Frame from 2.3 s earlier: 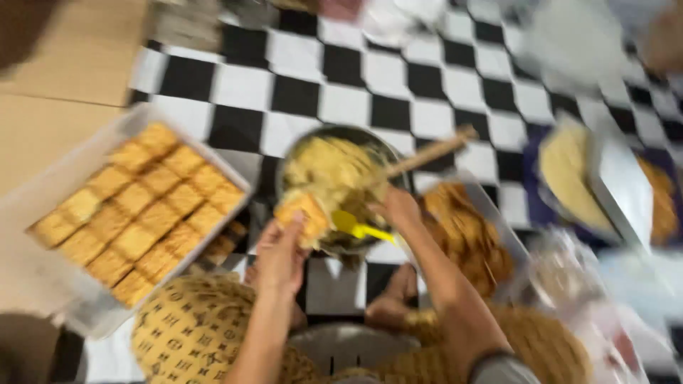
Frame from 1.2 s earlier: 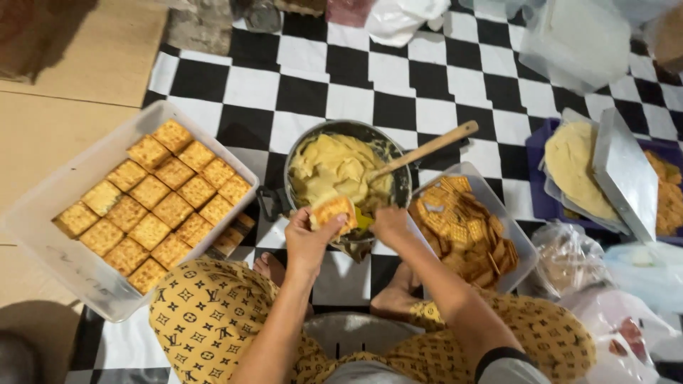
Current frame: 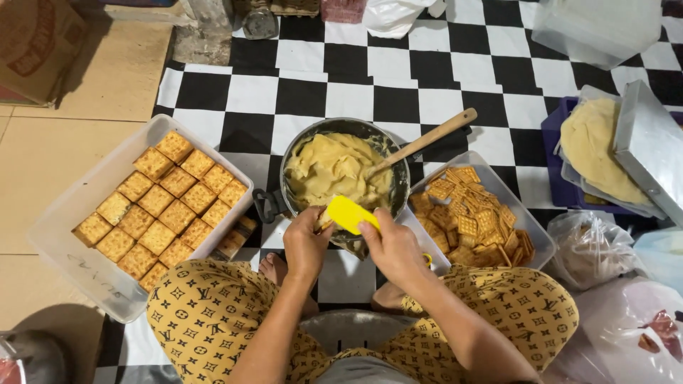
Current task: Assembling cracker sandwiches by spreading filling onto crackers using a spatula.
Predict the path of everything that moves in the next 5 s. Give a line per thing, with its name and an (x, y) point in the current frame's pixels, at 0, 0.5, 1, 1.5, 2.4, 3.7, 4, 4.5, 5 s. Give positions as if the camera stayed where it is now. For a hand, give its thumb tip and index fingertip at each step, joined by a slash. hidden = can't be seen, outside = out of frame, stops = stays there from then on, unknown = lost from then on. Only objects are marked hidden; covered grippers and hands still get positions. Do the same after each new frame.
yellow spatula: (365, 222) (362, 222) (372, 217) (376, 215) (369, 216) (376, 215) (368, 223) (387, 211) (412, 211)
cracker sandwich with filling: (323, 220) (326, 222) (331, 222) (333, 221) (330, 221) (334, 220) (331, 224) (342, 220) (335, 226)
left hand: (335, 226)/(324, 209) (336, 226)/(329, 210) (340, 228)/(333, 212) (339, 226)/(332, 212) (342, 226)/(329, 214) (350, 224)/(338, 209) (346, 227)/(337, 209) (353, 223)/(340, 213) (355, 232)/(331, 207)
right hand: (361, 226)/(371, 223) (360, 226)/(374, 228) (370, 219)/(383, 222) (373, 216)/(383, 220) (367, 217)/(377, 223) (375, 218)/(386, 221) (367, 225)/(379, 229) (386, 211)/(394, 216) (411, 211)/(423, 216)

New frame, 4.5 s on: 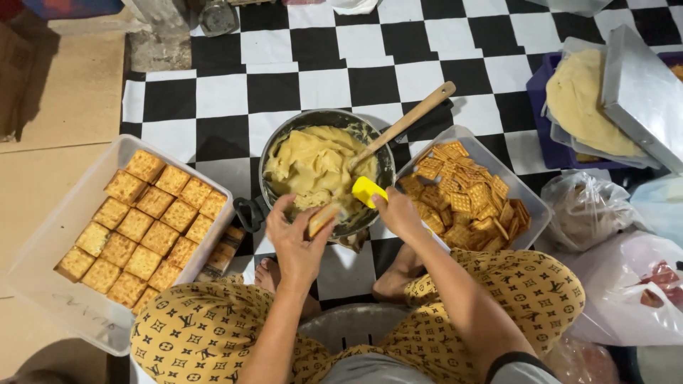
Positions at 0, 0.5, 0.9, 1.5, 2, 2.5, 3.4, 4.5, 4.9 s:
yellow spatula: (376, 196) (400, 194) (358, 211) (357, 214) (384, 191) (360, 211) (397, 199) (371, 199) (382, 190)
right hand: (374, 197)/(383, 200) (398, 194)/(412, 198) (355, 213)/(368, 216) (356, 216)/(368, 220) (383, 194)/(394, 199) (354, 213)/(366, 212) (398, 199)/(409, 202) (367, 203)/(380, 206) (380, 189)/(392, 196)

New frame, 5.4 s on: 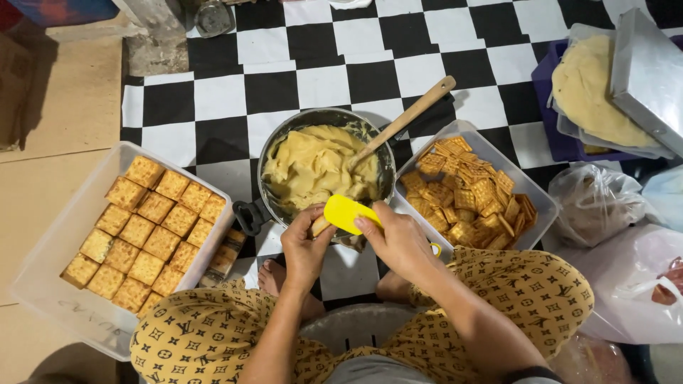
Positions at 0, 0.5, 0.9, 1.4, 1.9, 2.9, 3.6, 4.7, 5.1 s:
yellow spatula: (363, 219) (377, 198) (405, 202) (370, 212) (368, 212) (371, 210) (399, 196) (343, 228) (352, 217)
cracker sandwich with filling: (321, 224) (331, 222) (318, 221) (324, 221) (325, 221) (318, 221) (298, 217) (303, 223) (311, 223)
left hand: (337, 224)/(328, 209) (345, 224)/(329, 208) (339, 227)/(313, 208) (337, 227)/(326, 214) (341, 222)/(328, 211) (332, 225)/(319, 210) (284, 212)/(290, 206) (311, 220)/(302, 213) (318, 225)/(306, 215)
right hand: (360, 220)/(373, 222) (375, 201)/(387, 204) (405, 202)/(415, 206) (364, 214)/(377, 219) (363, 214)/(378, 219) (363, 213)/(375, 217) (398, 197)/(408, 204) (336, 234)/(357, 230) (348, 223)/(367, 220)

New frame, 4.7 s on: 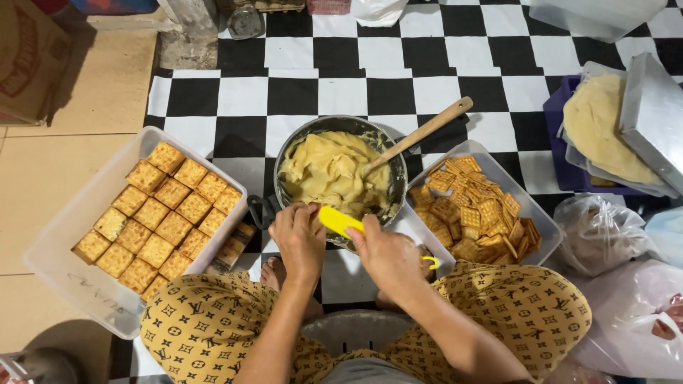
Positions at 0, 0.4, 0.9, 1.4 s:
yellow spatula: (354, 227) (364, 217) (371, 217) (380, 204)
cracker sandwich with filling: (316, 220) (323, 220) (327, 217) (342, 222)
left hand: (323, 217)/(316, 209) (330, 223)/(320, 212) (337, 221)/(326, 212) (349, 227)/(334, 218)
right hand: (348, 232)/(368, 231) (360, 223)/(378, 222) (365, 222)/(381, 223) (374, 205)/(386, 209)

